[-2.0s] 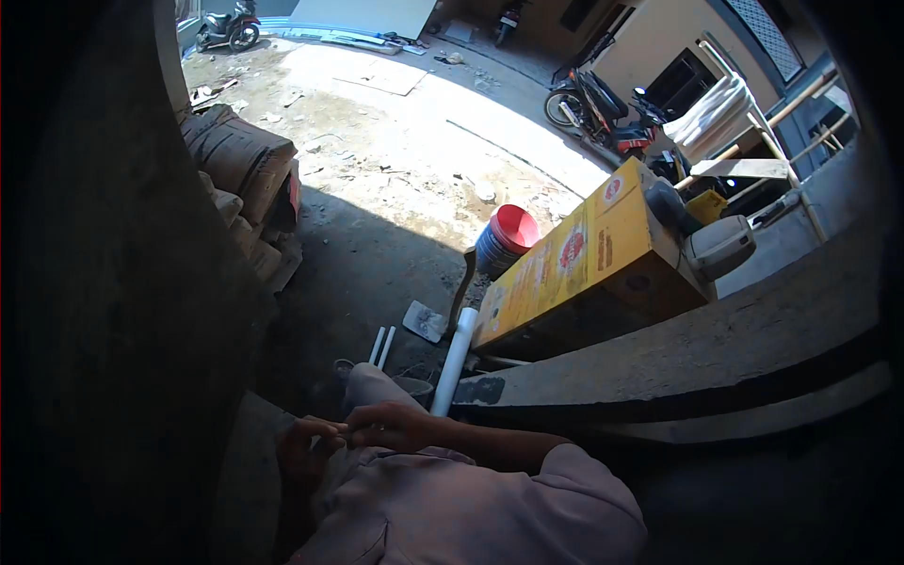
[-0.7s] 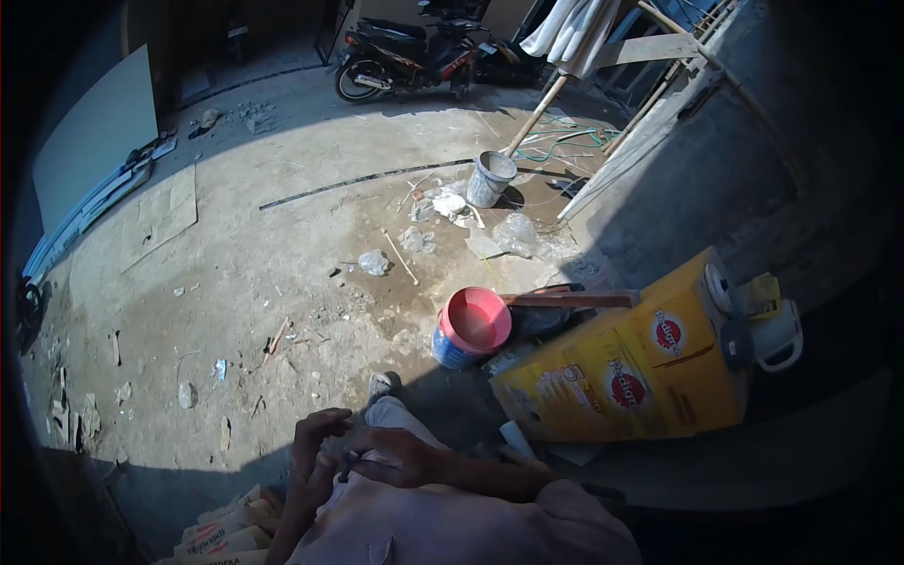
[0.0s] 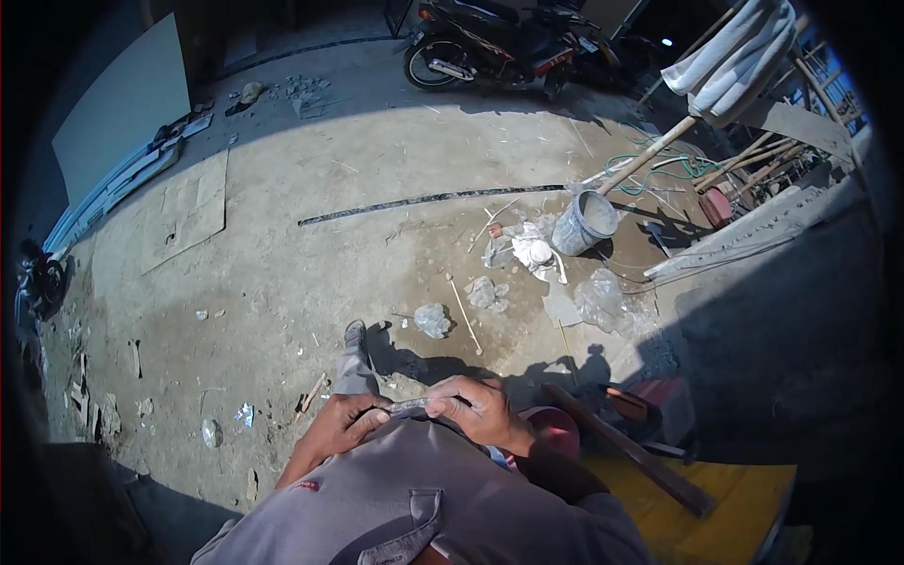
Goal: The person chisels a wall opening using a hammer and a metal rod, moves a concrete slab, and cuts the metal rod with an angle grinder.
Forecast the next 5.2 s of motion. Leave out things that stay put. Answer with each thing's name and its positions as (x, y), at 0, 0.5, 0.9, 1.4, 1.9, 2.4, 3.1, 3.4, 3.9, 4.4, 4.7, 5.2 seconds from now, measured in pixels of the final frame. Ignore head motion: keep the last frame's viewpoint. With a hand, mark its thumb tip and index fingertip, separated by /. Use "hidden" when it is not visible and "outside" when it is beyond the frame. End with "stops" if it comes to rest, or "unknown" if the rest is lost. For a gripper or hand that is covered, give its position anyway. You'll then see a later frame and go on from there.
short metal rod (chisel): (407, 407) (457, 114) (480, 50) (565, 45) (622, 55) (655, 70) (672, 80) (677, 78) (692, 88) (698, 93) (705, 93) (714, 99)
left hand: (389, 416)/(388, 412) (448, 106)/(448, 112) (473, 57)/(471, 63) (561, 43)/(560, 46) (620, 53)/(618, 54) (652, 69)/(651, 70) (669, 78)/(668, 79) (675, 79)/(674, 80) (690, 86)/(689, 87) (697, 92)/(695, 93) (705, 93)/(704, 94) (714, 98)/(713, 99)
right hand: (434, 407)/(433, 399) (478, 123)/(478, 124) (495, 45)/(496, 45) (588, 145)/(590, 147) (620, 118)/(620, 120) (659, 70)/(658, 72) (675, 82)/(675, 83) (680, 79)/(680, 79) (695, 90)/(695, 91) (701, 95)/(700, 95) (707, 94)/(707, 94) (721, 133)/(721, 132)

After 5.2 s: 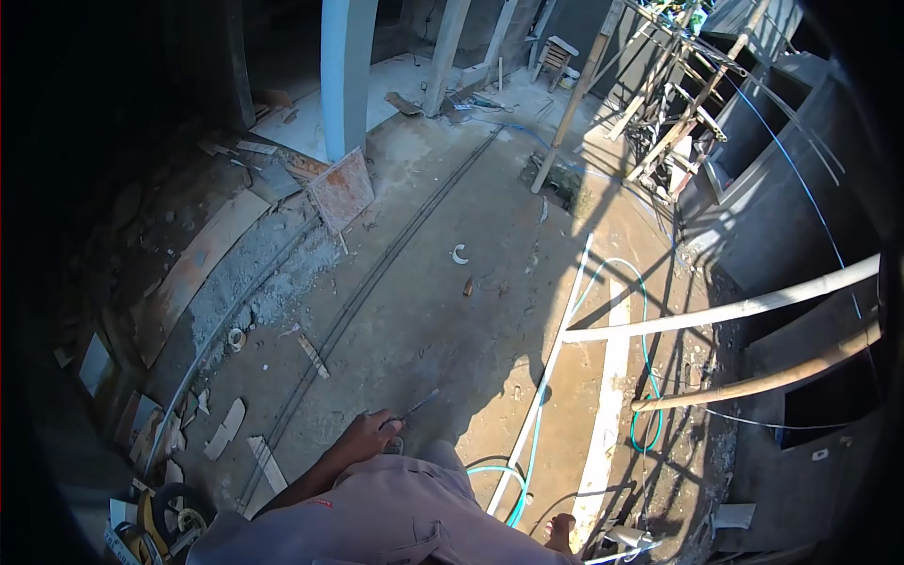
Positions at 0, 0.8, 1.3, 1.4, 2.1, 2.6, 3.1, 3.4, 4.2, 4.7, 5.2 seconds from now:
short metal rod (chisel): (411, 410) (474, 102) (484, 61) (489, 62) (505, 85) (524, 76) (525, 82) (526, 86) (490, 115) (488, 113) (491, 101)
teal angle grinder: hidden (483, 100) (483, 100) (483, 100) (483, 100) (483, 100) (483, 100) (483, 100) (483, 99) (500, 91) (504, 100)
left hand: (398, 425)/(396, 426) (414, 242)/(411, 247) (482, 65)/(480, 69) (487, 66)/(486, 70) (508, 85)/(504, 88) (526, 76)/(523, 78) (542, 75)/(541, 77) (528, 84)/(528, 85) (494, 116)/(493, 118) (493, 115)/(491, 117) (493, 104)/(491, 104)
right hand: (556, 515)/(554, 515) (538, 120)/(537, 122) (523, 98)/(521, 102) (527, 97)/(526, 100) (545, 95)/(546, 100) (545, 71)/(544, 73) (549, 75)/(550, 77) (517, 84)/(517, 86) (488, 99)/(484, 97) (506, 88)/(498, 91) (507, 97)/(502, 99)

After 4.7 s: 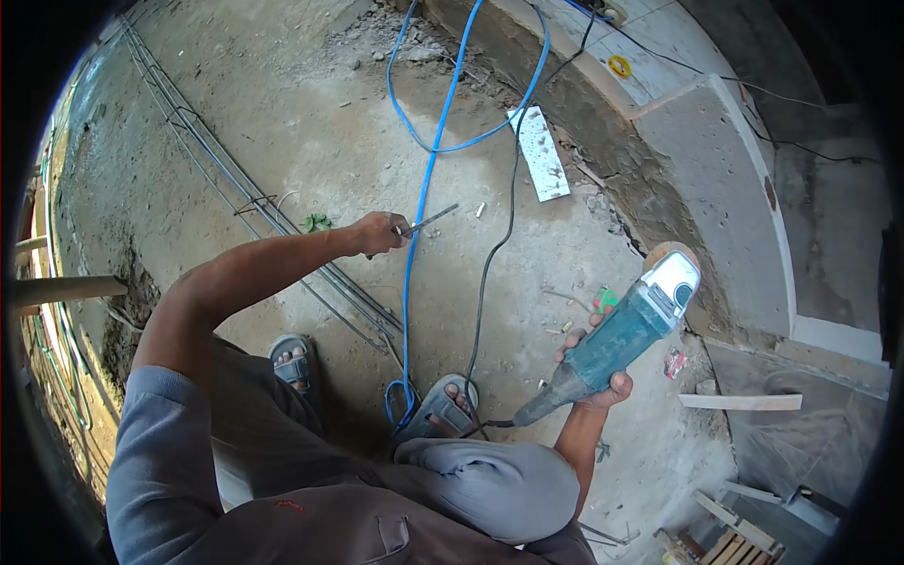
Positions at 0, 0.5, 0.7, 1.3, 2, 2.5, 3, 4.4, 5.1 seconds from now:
short metal rod (chisel): (427, 220) (538, 260) (562, 291) (545, 322) (563, 324) stops
teal angle grinder: (619, 336) (575, 373) (566, 378) (587, 380) (610, 384) (639, 401) (646, 412) (629, 421) (633, 397)
left hand: (407, 242)/(406, 236) (511, 266)/(517, 257) (536, 289)/(541, 282) (525, 319)/(533, 314) (602, 363)/(597, 364) (621, 390)/(615, 379) (586, 445)/(592, 394) (574, 436)/(580, 415) (621, 387)/(607, 375)
right hand: (618, 375)/(608, 307) (571, 388)/(573, 355) (562, 391)/(566, 364) (589, 396)/(589, 365) (625, 399)/(613, 367) (657, 422)/(653, 378) (655, 438)/(665, 388) (644, 425)/(644, 400) (636, 399)/(645, 384)

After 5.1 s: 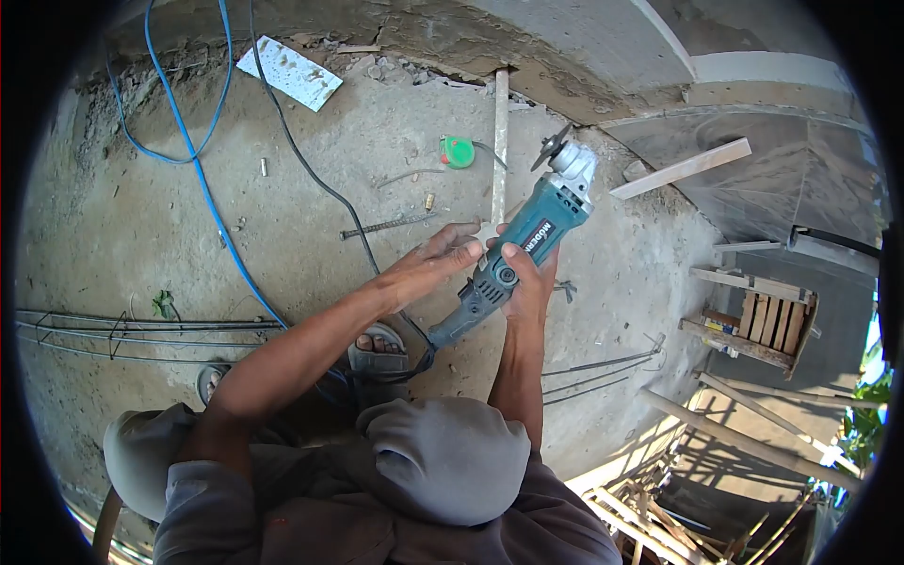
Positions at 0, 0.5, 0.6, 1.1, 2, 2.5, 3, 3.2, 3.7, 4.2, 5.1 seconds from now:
teal angle grinder: (528, 237) (455, 201) (455, 202) (464, 210) (445, 199) (431, 192) (431, 196) (431, 193) (453, 204) (470, 210) (463, 205)
left hand: (481, 246)/(476, 236) (474, 222)/(455, 194) (472, 223)/(455, 195) (488, 240)/(452, 207) (469, 222)/(450, 198) (460, 210)/(446, 192) (463, 216)/(444, 201) (463, 213)/(446, 200) (481, 232)/(440, 205) (492, 245)/(453, 209) (483, 232)/(446, 202)
right hand: (516, 245)/(527, 219) (436, 267)/(472, 214) (437, 275)/(462, 226) (435, 261)/(469, 232) (416, 294)/(441, 270) (422, 292)/(454, 275) (417, 291)/(443, 287) (415, 291)/(444, 281) (418, 278)/(468, 247) (442, 259)/(482, 241) (435, 251)/(470, 229)

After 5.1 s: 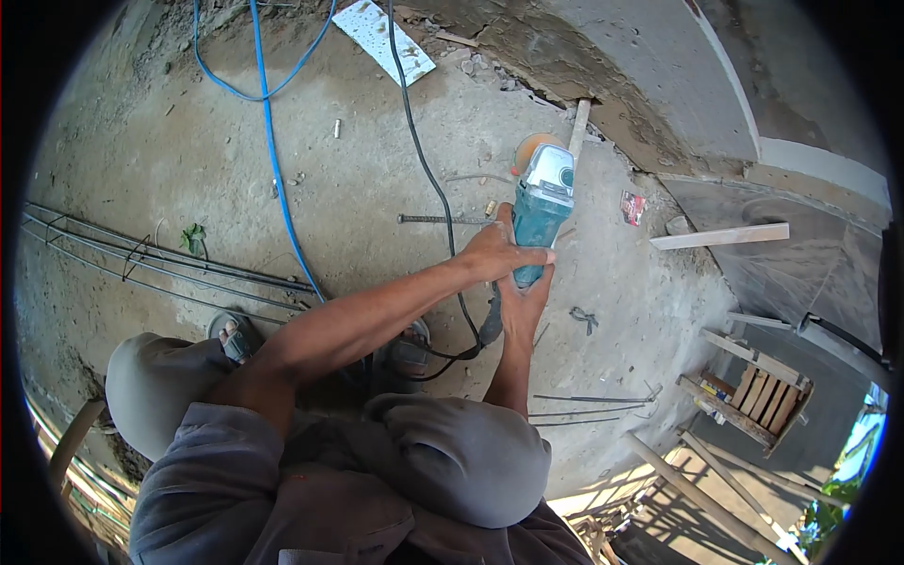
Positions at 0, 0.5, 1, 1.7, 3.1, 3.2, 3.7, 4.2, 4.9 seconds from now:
short metal rod (chisel): (445, 219) (445, 219) (445, 219) (461, 219) (413, 120) (401, 128) (445, 117) (445, 91) (468, 102)
teal angle grinder: (535, 226) (537, 224) (543, 231) (578, 248) (534, 205) (538, 204) (539, 194) (517, 147) (527, 155)
left hand: (552, 259)/(517, 218) (550, 258)/(511, 218) (552, 268)/(518, 226) (434, 234)/(433, 214) (396, 149)/(394, 140) (391, 161)/(387, 155) (409, 133)/(417, 119) (418, 107)/(421, 96) (432, 115)/(437, 104)
right hand: (499, 263)/(533, 250) (501, 257)/(531, 244) (503, 269)/(529, 254) (544, 271)/(556, 266) (508, 232)/(520, 228) (512, 231)/(525, 227) (515, 220)/(526, 219) (501, 166)/(509, 172) (508, 178)/(519, 181)

